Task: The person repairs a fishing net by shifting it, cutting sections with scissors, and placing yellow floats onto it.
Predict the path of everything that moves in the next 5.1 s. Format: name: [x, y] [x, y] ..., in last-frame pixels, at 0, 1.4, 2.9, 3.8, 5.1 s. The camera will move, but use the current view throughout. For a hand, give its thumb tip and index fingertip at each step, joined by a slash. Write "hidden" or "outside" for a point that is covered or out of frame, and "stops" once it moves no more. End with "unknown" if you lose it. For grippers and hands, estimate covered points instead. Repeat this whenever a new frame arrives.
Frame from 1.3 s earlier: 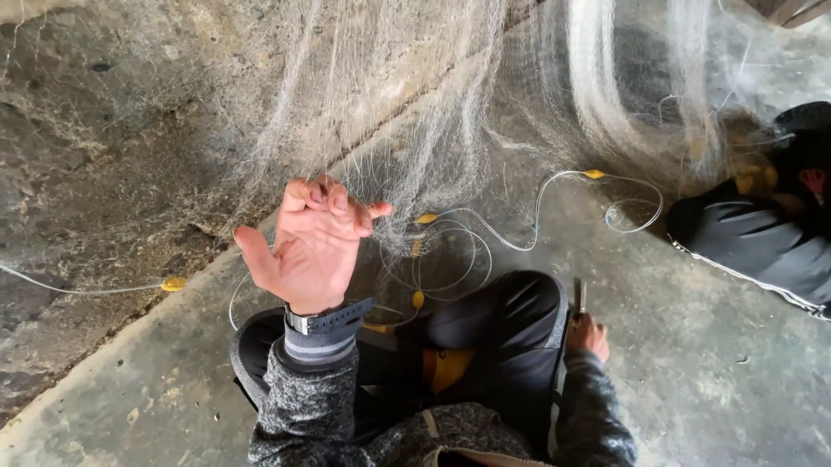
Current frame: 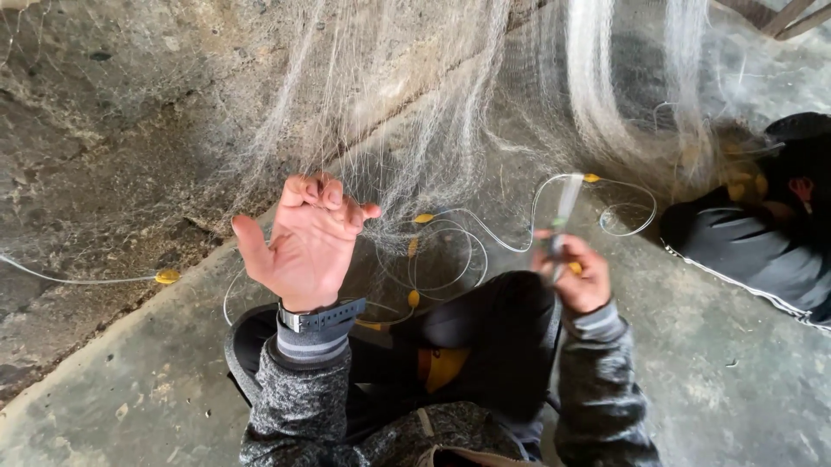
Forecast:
black and green scissors: [558, 231] [395, 224] [414, 227] [412, 215] [588, 302]
translucent white fishing net: [387, 123] [375, 121] [371, 123] [369, 122] [360, 121]
yellow netting needle: [574, 267] [451, 259] [469, 256] [470, 243] hidden
left hand: [235, 221]/[305, 194] [225, 244]/[312, 212] [208, 241]/[298, 213] [211, 242]/[301, 211] [191, 233]/[283, 204]
right hand: [542, 269]/[545, 250] [414, 272]/[379, 252] [443, 275]/[405, 257] [436, 260]/[406, 246] [572, 314]/[590, 311]

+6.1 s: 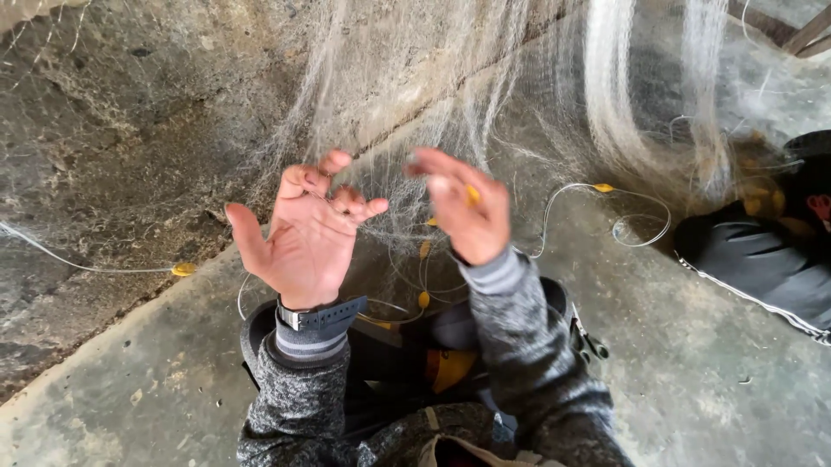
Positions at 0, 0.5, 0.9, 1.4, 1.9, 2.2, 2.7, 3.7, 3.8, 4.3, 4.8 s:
yellow netting needle: [471, 195] [464, 208] [468, 221] [465, 229] [470, 228] [469, 229] [462, 233] [457, 239] [458, 238] [459, 243] [456, 245]
left hand: [229, 209]/[314, 184] [235, 188]/[308, 186] [254, 204]/[322, 176] [229, 221]/[306, 180] [235, 236]/[310, 196] [228, 243]/[309, 200] [194, 250]/[290, 192] [250, 207]/[310, 202] [243, 213]/[307, 205] [237, 226]/[312, 206] [245, 209]/[337, 203]
right hand: [432, 186]/[423, 153] [419, 202]/[409, 200] [425, 218]/[413, 213] [423, 226]/[413, 219] [428, 226]/[419, 219] [425, 225]/[417, 221] [422, 230]/[411, 230] [416, 229]/[408, 228] [417, 230]/[409, 228] [418, 237]/[407, 232] [415, 239]/[403, 236]

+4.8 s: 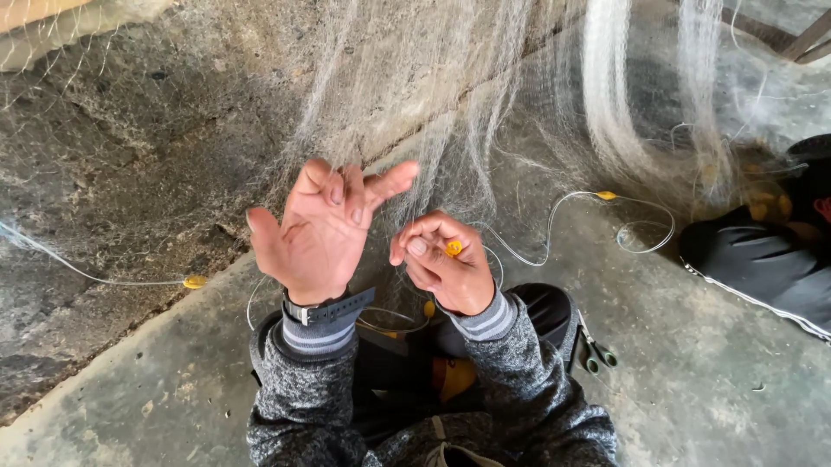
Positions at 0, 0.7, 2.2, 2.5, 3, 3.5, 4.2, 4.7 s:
yellow netting needle: [453, 249] [450, 246] [483, 220] [522, 203] [480, 157] [489, 165] [532, 164] [522, 173]
left hand: [252, 214]/[338, 208] [261, 198]/[346, 202] [303, 218]/[358, 215] [307, 220]/[356, 210] [314, 199]/[341, 200] [311, 171]/[325, 187] [358, 183]/[325, 176] [340, 154]/[336, 168]
right hand: [414, 244]/[402, 241] [409, 240]/[400, 238] [447, 205]/[432, 209] [494, 190]/[490, 178] [433, 139]/[429, 135] [445, 148]/[442, 143] [498, 135]/[496, 134] [484, 149]/[482, 144]

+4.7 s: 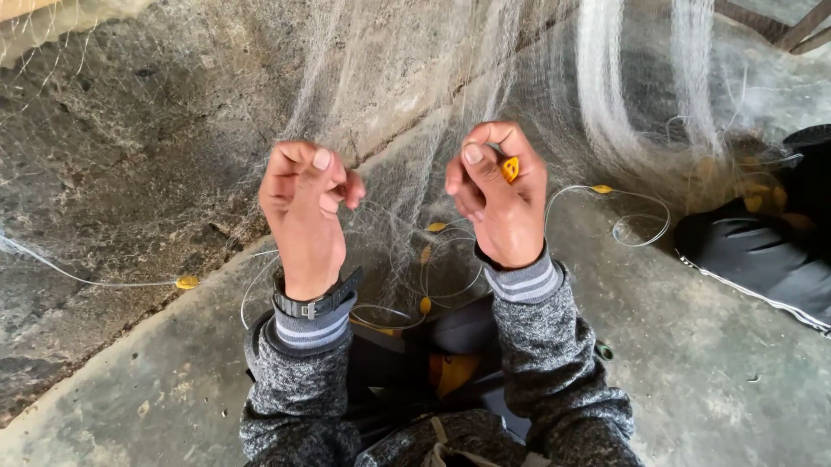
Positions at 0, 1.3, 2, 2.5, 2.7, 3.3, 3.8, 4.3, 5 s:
translucent white fishing net: [395, 122] [404, 122] [405, 114] [407, 115] [408, 116] [407, 111] [407, 115] [404, 117] [413, 117]
yellow netting needle: [509, 170] [508, 179] [510, 184] [519, 181] [516, 181] [506, 185] [503, 189] [497, 193] [492, 194]
left hand: [322, 152]/[319, 167] [369, 156]/[370, 128] [453, 129]/[468, 120] [382, 124]/[394, 137] [357, 131]/[373, 145] [321, 165]/[355, 162] [354, 164]/[358, 169] [339, 152]/[349, 158] [353, 184]/[361, 182]
right hand: [470, 146]/[468, 140] [471, 151]/[469, 148] [472, 158]/[472, 155] [483, 158]/[482, 153] [483, 156]/[481, 152] [472, 158]/[470, 158] [471, 163]/[469, 160] [464, 166]/[462, 164] [457, 172]/[453, 168]

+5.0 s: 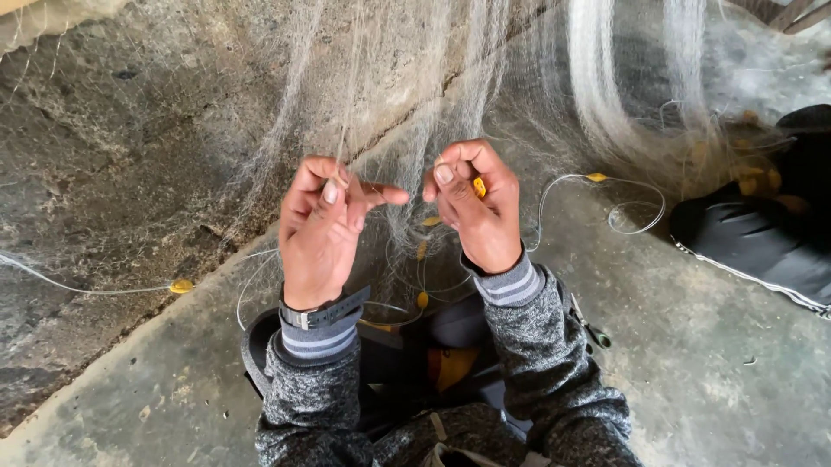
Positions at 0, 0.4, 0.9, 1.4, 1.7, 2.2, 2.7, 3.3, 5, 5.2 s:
translucent white fishing net: [395, 112] [389, 110] [397, 107] [394, 108] [394, 107] [393, 105] [388, 112] [388, 113] [364, 123] [363, 124]
yellow netting needle: [479, 188] [471, 186] [471, 189] [472, 190] [482, 188] [490, 163] [485, 162] [499, 141] outside [739, 4]
left hand: [335, 182]/[344, 181] [320, 161]/[321, 156] [333, 176]/[345, 175] [342, 186]/[354, 167] [345, 167]/[352, 128] [302, 150]/[308, 144] [317, 173]/[332, 157] [315, 168]/[327, 161] [289, 183]/[303, 190] [284, 186]/[297, 192]
right hand: [443, 166]/[439, 163] [432, 168]/[428, 166] [430, 174]/[424, 168] [431, 175]/[425, 171] [440, 170]/[436, 168] [451, 145]/[447, 143] [443, 145]/[440, 140] [472, 118]/[445, 125] outside outside/[702, 44]

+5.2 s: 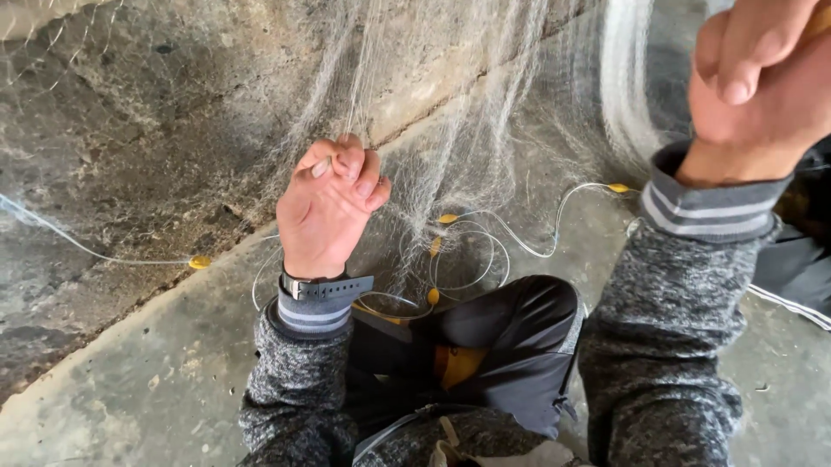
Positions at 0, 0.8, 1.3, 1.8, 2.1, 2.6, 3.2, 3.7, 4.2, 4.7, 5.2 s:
translucent white fishing net: [415, 114] [411, 114] [426, 99] [423, 107] [426, 105] [420, 106] [419, 108] [421, 107] [430, 104] [435, 100] [450, 93]
yellow netting needle: [818, 18] [763, 81] [442, 139] [472, 155] [494, 161] [497, 163] [507, 167] [500, 136] [486, 167] [484, 169] [559, 147]
left hand: [331, 170]/[344, 176] [331, 164]/[342, 175] [341, 167]/[353, 171] [342, 148]/[362, 157] [343, 145]/[361, 154] [338, 141]/[358, 145] [337, 156]/[352, 162] [345, 162]/[361, 165] [348, 161]/[359, 175] [360, 168]/[369, 180] [394, 172]/[406, 180]
right hand: outside/[771, 58] [709, 91]/[738, 47] [393, 134]/[382, 126] [432, 138]/[421, 148] [460, 138]/[447, 150] [465, 138]/[466, 156] [475, 139]/[471, 156] [453, 128]/[435, 113] [435, 158]/[430, 150] [429, 166]/[433, 160] [537, 139]/[518, 124]

